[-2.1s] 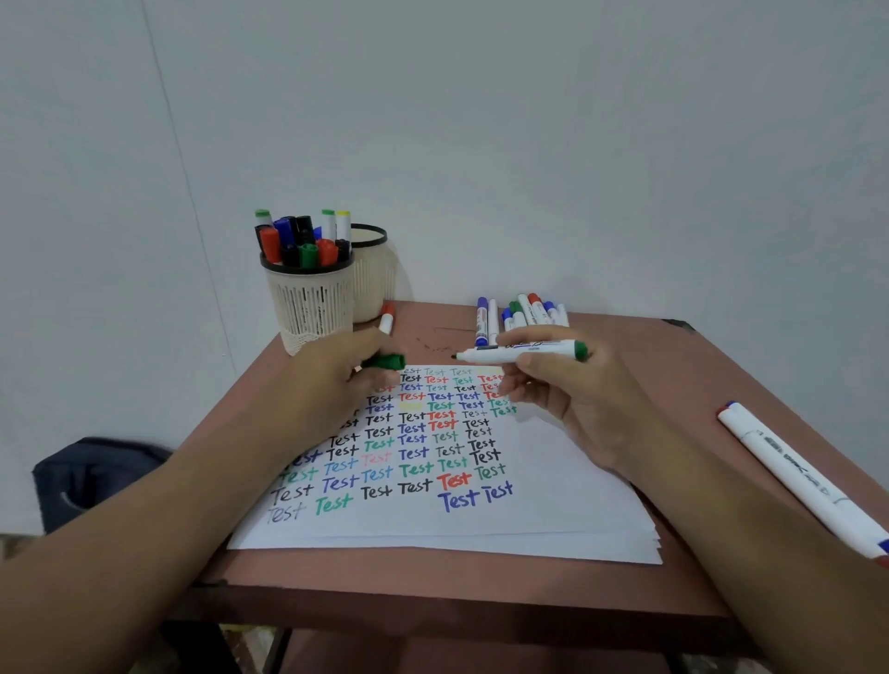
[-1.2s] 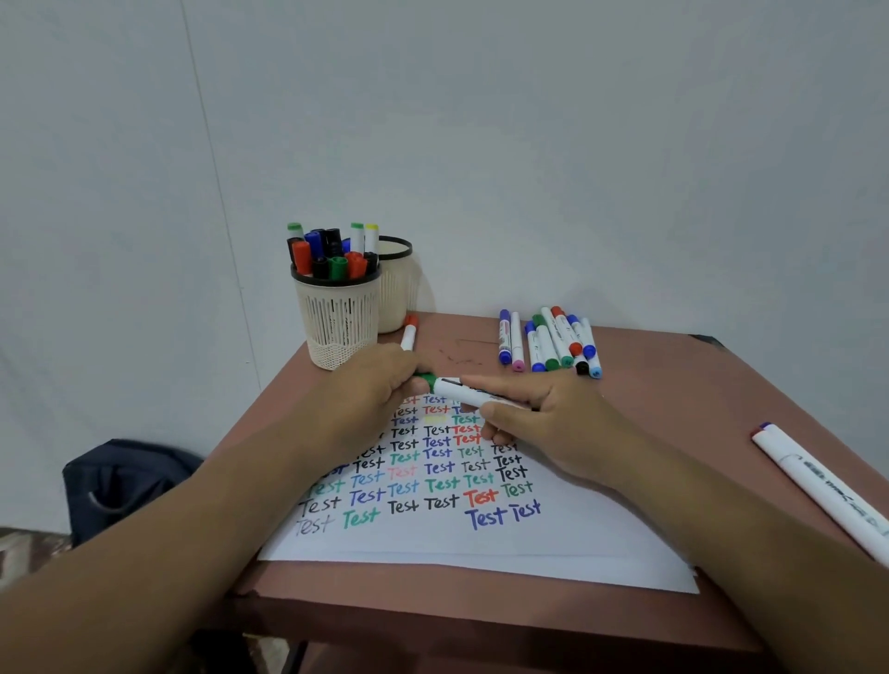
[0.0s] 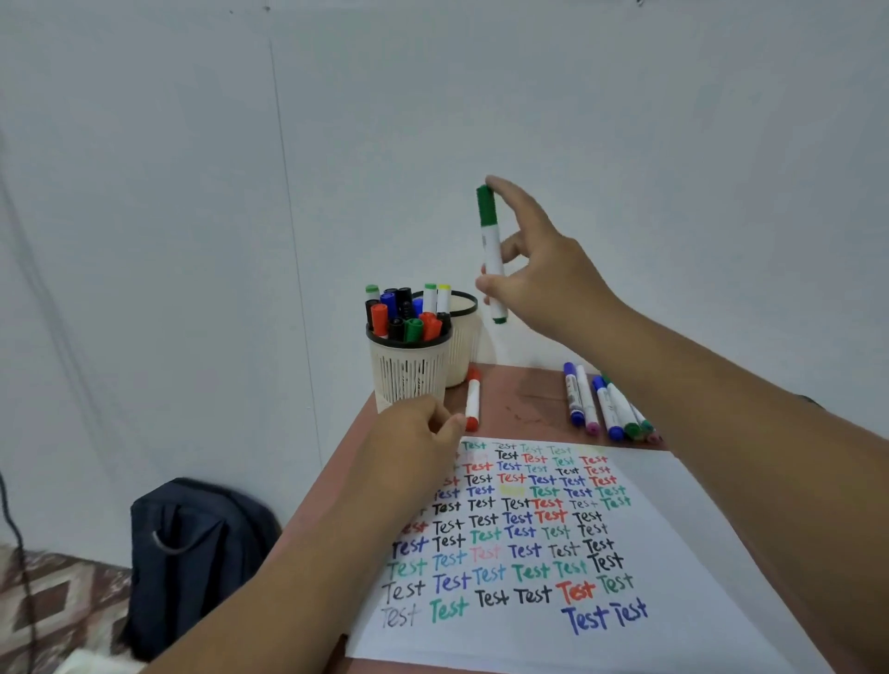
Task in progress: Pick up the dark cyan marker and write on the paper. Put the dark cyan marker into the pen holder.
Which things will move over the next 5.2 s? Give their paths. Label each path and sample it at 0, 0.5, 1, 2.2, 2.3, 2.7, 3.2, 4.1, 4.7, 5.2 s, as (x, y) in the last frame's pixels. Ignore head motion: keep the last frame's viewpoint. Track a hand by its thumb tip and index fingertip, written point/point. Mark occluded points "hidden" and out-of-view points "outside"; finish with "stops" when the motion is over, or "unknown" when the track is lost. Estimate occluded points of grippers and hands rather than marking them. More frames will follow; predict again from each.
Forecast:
green-capped white marker: (492, 254) (469, 253) hidden (462, 305) stops
red-capped white marker: (472, 399) (472, 399) (472, 399) (525, 378) (522, 387) (529, 402) (656, 412) (651, 444) stops
left hand: (464, 408)/(456, 434) (459, 409)/(450, 433) (462, 412)/(456, 431) (501, 425)/(490, 364) (499, 420)/(504, 382) (503, 429)/(507, 410) (528, 464)/(506, 439) (517, 466)/(503, 453) stops
right hand: (481, 275)/(494, 172) (461, 258)/(488, 206) (459, 292)/(467, 276) (522, 390)/(521, 373) (517, 402)/(512, 384) (526, 407)/(522, 403) (615, 443)/(627, 416) (614, 480)/(622, 468) (609, 472)/(620, 464) (620, 472)/(630, 461)

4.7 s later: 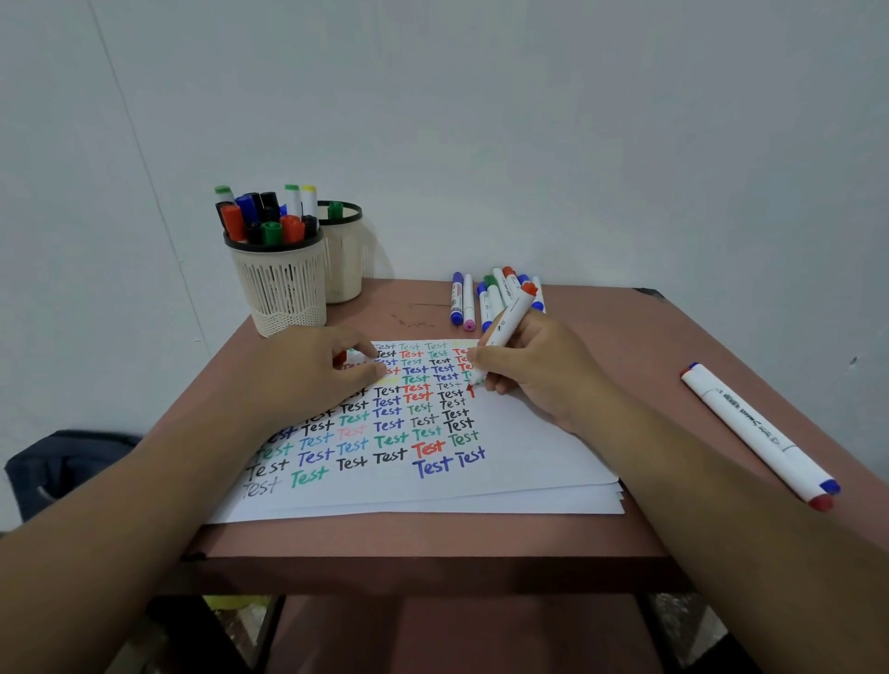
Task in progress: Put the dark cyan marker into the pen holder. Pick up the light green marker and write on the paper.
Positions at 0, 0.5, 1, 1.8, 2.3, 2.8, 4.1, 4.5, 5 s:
red-capped white marker: (507, 325) (511, 324) (508, 324) (512, 321) (514, 320) (515, 321) (502, 303) (425, 295) (396, 301)
left hand: (385, 358)/(378, 351) (386, 358)/(377, 352) (386, 356)/(379, 350) (386, 355)/(380, 351) (387, 356)/(379, 352) (386, 356)/(379, 354) (356, 336)/(367, 325) (363, 339)/(376, 324) (352, 325)/(366, 328)
right hand: (470, 354)/(480, 346) (479, 353)/(488, 343) (475, 355)/(483, 340) (480, 349)/(485, 336) (484, 351)/(488, 336) (490, 349)/(495, 339) (487, 304)/(489, 293) (413, 306)/(428, 291) (383, 312)/(397, 297)

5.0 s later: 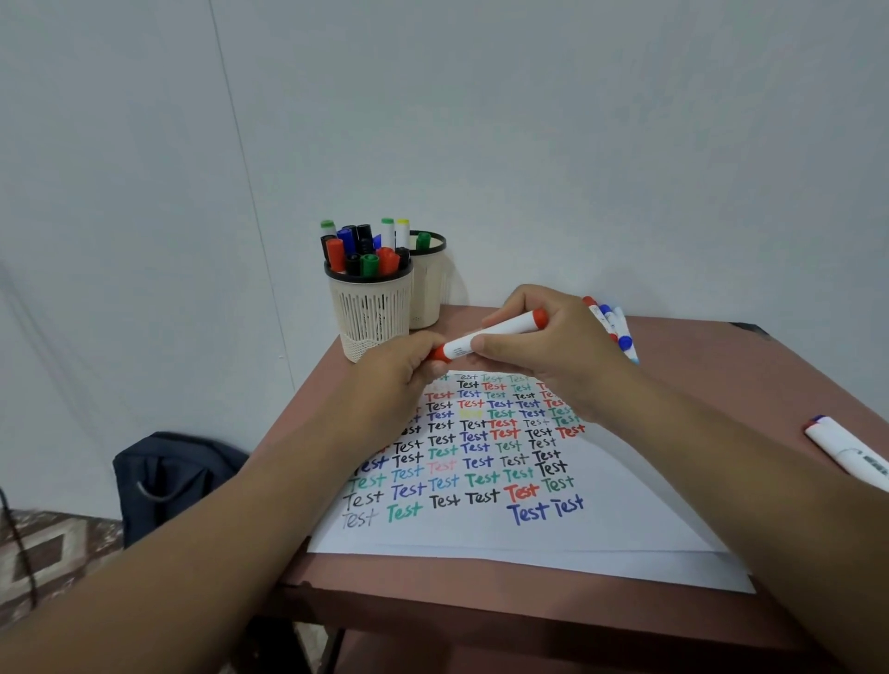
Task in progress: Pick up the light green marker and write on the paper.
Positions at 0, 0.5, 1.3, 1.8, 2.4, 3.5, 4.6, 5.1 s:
red-capped white marker: (489, 335) (491, 347) (478, 204) (444, 204) hidden hidden hidden hidden
blue-capped marker with printed label: (538, 331) (538, 331) (538, 331) (538, 331) (538, 331) (466, 313) (616, 353) (620, 376)
left hand: (442, 357)/(454, 360) (443, 363)/(451, 372) (441, 353)/(428, 362) (441, 356)/(432, 348) (452, 363)/(436, 339) (459, 357)/(442, 309) (480, 380)/(462, 350) (475, 390)/(460, 374)
right hand: (476, 347)/(491, 332) (473, 357)/(492, 346) (479, 219)/(471, 128) (440, 217)/(441, 154) (522, 300)/(495, 297) (495, 256)/(483, 266) (579, 368)/(590, 353) (575, 406)/(595, 374)

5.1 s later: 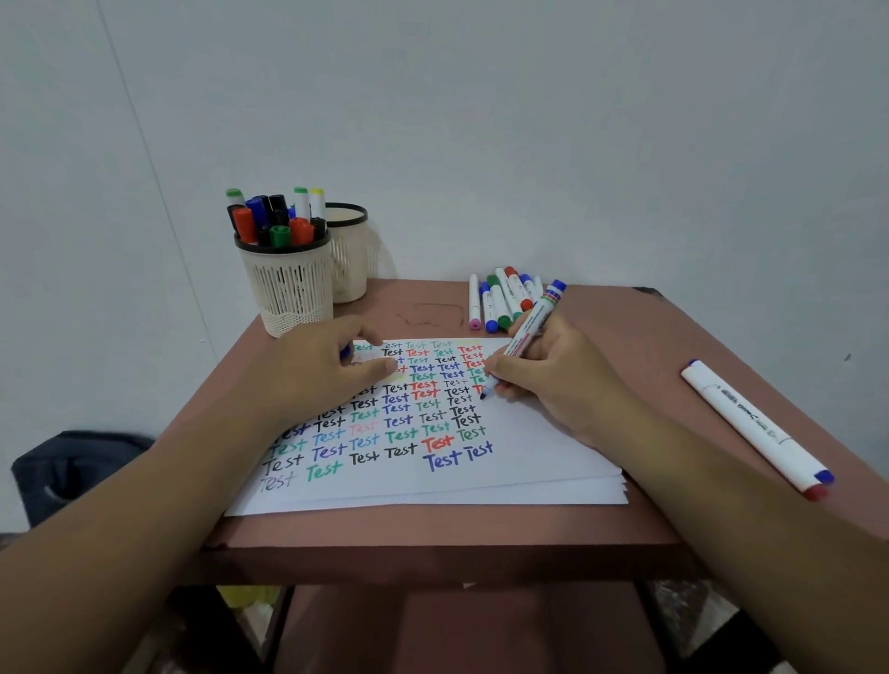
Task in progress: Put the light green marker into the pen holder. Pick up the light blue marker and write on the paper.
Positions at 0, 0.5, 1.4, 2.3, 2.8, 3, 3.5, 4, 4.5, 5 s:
blue-capped marker with printed label: (526, 333) (526, 333) (528, 330) (530, 331) (539, 326) stops
left hand: (395, 355)/(382, 341) (394, 356)/(377, 351) (394, 356)/(378, 350) (394, 355)/(376, 350) (395, 353)/(377, 351) (396, 354)/(377, 351) (394, 355)/(377, 351) (395, 354)/(378, 350) (396, 355)/(378, 350) (376, 349)/(376, 326)
right hand: (487, 363)/(504, 332) (485, 365)/(504, 335) (489, 360)/(506, 333) (489, 362)/(506, 336) (498, 356)/(512, 326) (496, 357)/(511, 327) (497, 359)/(509, 330) (501, 350)/(517, 319) stops

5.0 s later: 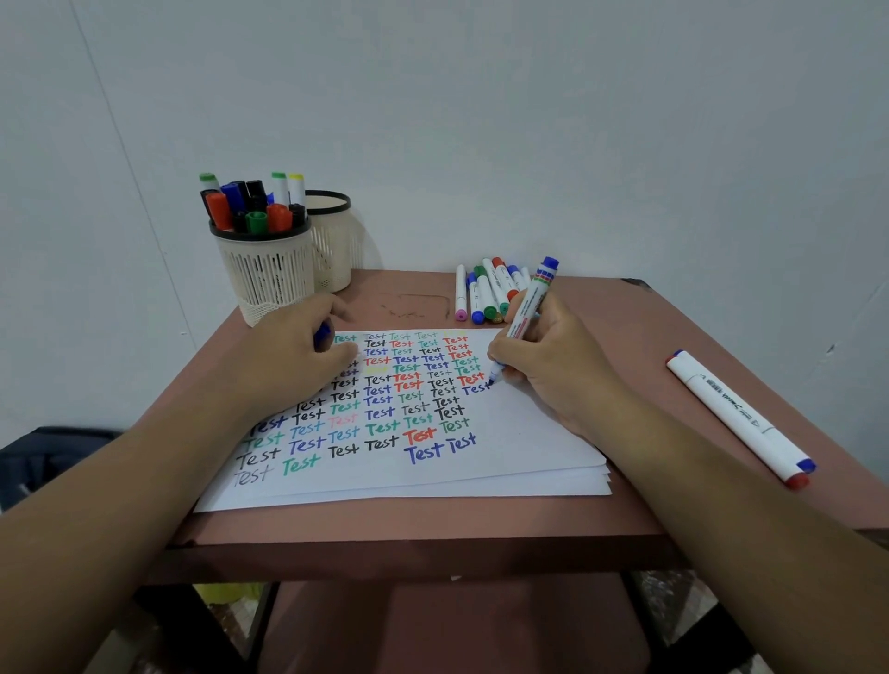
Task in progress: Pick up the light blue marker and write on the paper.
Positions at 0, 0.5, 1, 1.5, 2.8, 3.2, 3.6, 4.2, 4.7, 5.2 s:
blue-capped marker with printed label: (525, 313) (488, 301) (417, 289) (396, 297) (358, 157) (332, 125) (321, 193) hidden hidden hidden
white marker with pink ends: (460, 292) (460, 292) (460, 292) (460, 292) (460, 292) (460, 292) (460, 292) (460, 292) (456, 299) (408, 296)
left hand: (357, 340)/(358, 317) (346, 325)/(355, 310) (344, 324)/(358, 313) (338, 319)/(354, 321) (337, 309)/(328, 297) (339, 314)/(334, 303) (341, 319)/(336, 302) (351, 325)/(338, 287) stops
right hand: (489, 346)/(498, 307) (469, 300)/(472, 299) (404, 292)/(411, 278) (381, 309)/(385, 293) (364, 175)/(370, 63) (337, 139)/(346, 52) (326, 179)/(324, 156) (436, 275)/(421, 280) (471, 310)/(447, 317) (405, 298)/(398, 302)

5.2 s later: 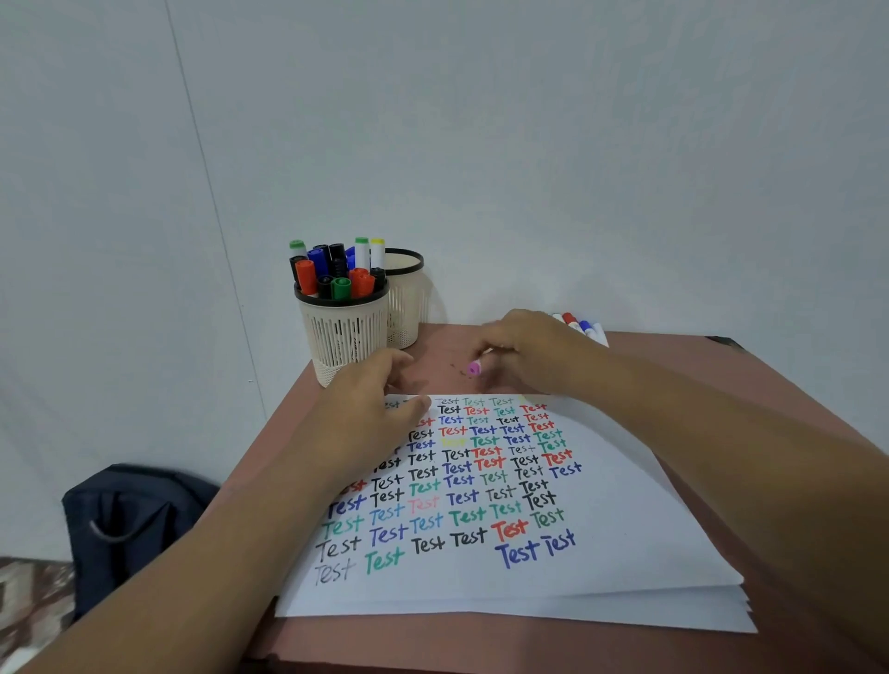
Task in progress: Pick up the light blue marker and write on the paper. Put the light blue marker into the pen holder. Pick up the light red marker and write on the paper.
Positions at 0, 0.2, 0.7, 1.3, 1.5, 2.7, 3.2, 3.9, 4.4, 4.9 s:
white marker with pink ends: (486, 361) (473, 337) (447, 333) (432, 362) (476, 339) (654, 392) (662, 420) stops
left hand: (427, 392)/(414, 352) (431, 396)/(416, 352) (421, 376)/(420, 382) (422, 380)/(412, 354) (443, 396)/(406, 324) (459, 410)/(443, 408) (454, 416)/(442, 415) stops
right hand: (480, 361)/(472, 365) (475, 313)/(467, 310) (487, 303)/(484, 281) (457, 352)/(469, 350) (465, 357)/(459, 347) (582, 405)/(596, 388) (571, 452)/(590, 445) stops

